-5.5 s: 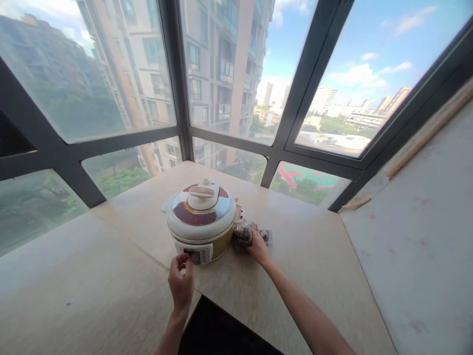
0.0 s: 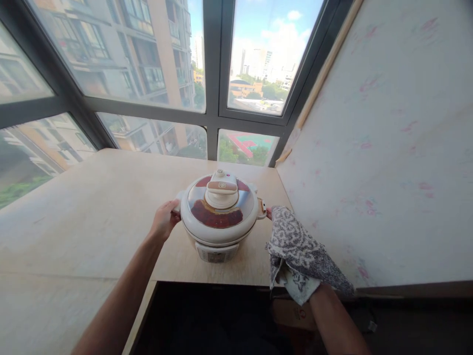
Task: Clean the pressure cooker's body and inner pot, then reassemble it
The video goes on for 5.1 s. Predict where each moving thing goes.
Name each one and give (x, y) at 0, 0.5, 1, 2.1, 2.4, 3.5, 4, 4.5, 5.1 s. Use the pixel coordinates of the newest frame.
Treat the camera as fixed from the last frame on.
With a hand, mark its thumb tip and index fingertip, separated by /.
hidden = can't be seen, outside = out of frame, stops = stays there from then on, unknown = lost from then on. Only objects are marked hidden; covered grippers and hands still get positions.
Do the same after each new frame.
gray patterned cloth: hidden (282, 223) (270, 227) (270, 238) stops
left hand: (180, 202)/(178, 207) (179, 202)/(177, 207) (179, 203)/(177, 209) (181, 196)/(181, 197) (181, 196)/(183, 203) (182, 196)/(184, 200) stops

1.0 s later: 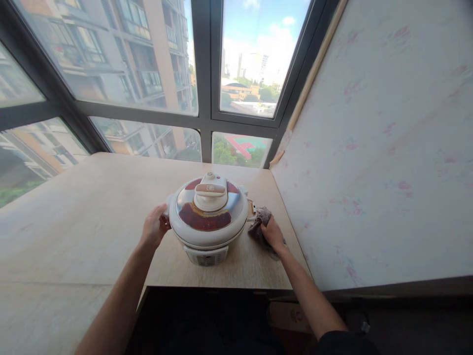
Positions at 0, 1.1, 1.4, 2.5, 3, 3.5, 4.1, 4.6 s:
gray patterned cloth: (262, 229) (262, 240) stops
left hand: (168, 206)/(166, 212) (171, 199)/(172, 201) (170, 199)/(173, 206) (171, 199)/(175, 203) (171, 199)/(175, 203) (170, 202)/(176, 206) (170, 203)/(177, 203) (170, 203)/(175, 207)
right hand: (263, 222)/(268, 213) (199, 198)/(201, 183) (190, 199)/(206, 185) (197, 196)/(207, 192) (197, 196)/(208, 192) (197, 197)/(208, 192) (197, 192)/(209, 186) (197, 191)/(210, 184)

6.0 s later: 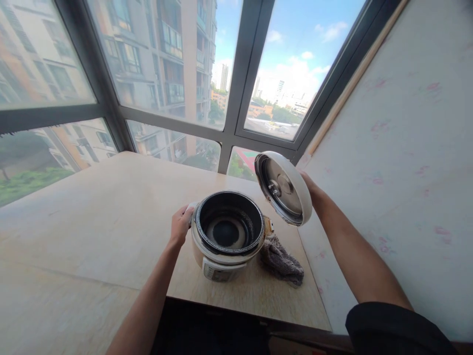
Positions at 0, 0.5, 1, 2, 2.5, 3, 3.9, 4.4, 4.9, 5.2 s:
white and gold pressure cooker body: (228, 245) (230, 234) (234, 228) (238, 224) (238, 222) (237, 223) (239, 230) (236, 237) (230, 249) (234, 257)
white and maroon cooker lid: (282, 187) (276, 190) (265, 194) (255, 195) stops
gray patterned cloth: (281, 261) (281, 261) (281, 261) (281, 261) (281, 261) (281, 261) (284, 264) (277, 274) stops
left hand: (196, 208)/(197, 211) (194, 208)/(197, 209) (195, 208)/(196, 208) (197, 207)/(194, 208) (196, 206)/(194, 208) (197, 206)/(195, 208) (196, 207)/(195, 208) (194, 206)/(193, 209) (192, 206)/(194, 209) (182, 201)/(187, 202)
right hand: (283, 168)/(285, 177) (277, 177)/(280, 184) (264, 182)/(270, 184) (252, 188)/(259, 187) (251, 185)/(258, 185) (250, 190)/(254, 187) (267, 256)/(263, 242) (271, 234)/(267, 229) (254, 200)/(259, 210) (256, 204)/(258, 211)

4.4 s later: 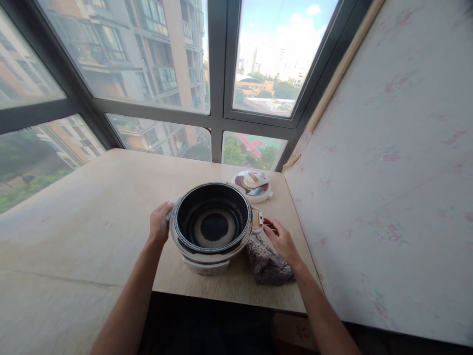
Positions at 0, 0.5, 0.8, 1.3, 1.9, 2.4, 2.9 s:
white and gold pressure cooker body: (211, 242) (205, 256) (200, 273) stops
black-lined inner pot: (214, 218) (214, 218) (214, 218) (213, 219) (215, 215) (226, 194) (272, 185)
left hand: (176, 205)/(176, 207) (174, 204)/(178, 206) (159, 201)/(167, 201) (171, 212)/(174, 214) (185, 209)/(174, 211) (177, 185)/(170, 184) (234, 179)/(222, 176)
right hand: (264, 226)/(261, 221) (244, 191)/(250, 202) (246, 196)/(249, 203) (247, 199)/(250, 203) (249, 197)/(250, 196) (274, 164)/(270, 160) (320, 177)/(314, 168)

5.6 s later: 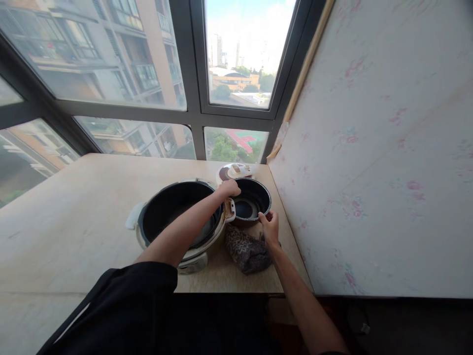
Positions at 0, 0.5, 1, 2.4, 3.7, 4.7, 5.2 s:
gray patterned cloth: (248, 251) (248, 251) (244, 255) (185, 225) (173, 215) (175, 217) (186, 212)
left hand: (237, 193)/(234, 187) (247, 210)/(249, 200) (144, 252)/(149, 245) (127, 222)/(132, 222) (134, 216)/(140, 220) (135, 218)/(132, 228) (136, 218)/(132, 227)
right hand: (260, 212)/(264, 210) (261, 213)/(261, 208) (243, 267)/(245, 239) (204, 188)/(207, 185) (191, 247)/(187, 248) (164, 230)/(160, 223) (204, 238)/(192, 246)

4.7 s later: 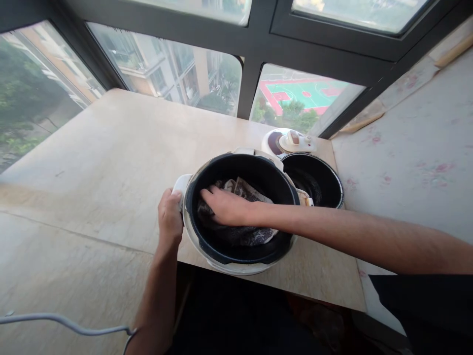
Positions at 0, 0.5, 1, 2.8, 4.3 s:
gray patterned cloth: (240, 212) (253, 209) (239, 190) (235, 181) (226, 174)
right hand: (210, 211)/(204, 199) (261, 235)/(242, 236) (238, 198)/(229, 189) (241, 185)/(236, 180) (236, 178)/(233, 165)

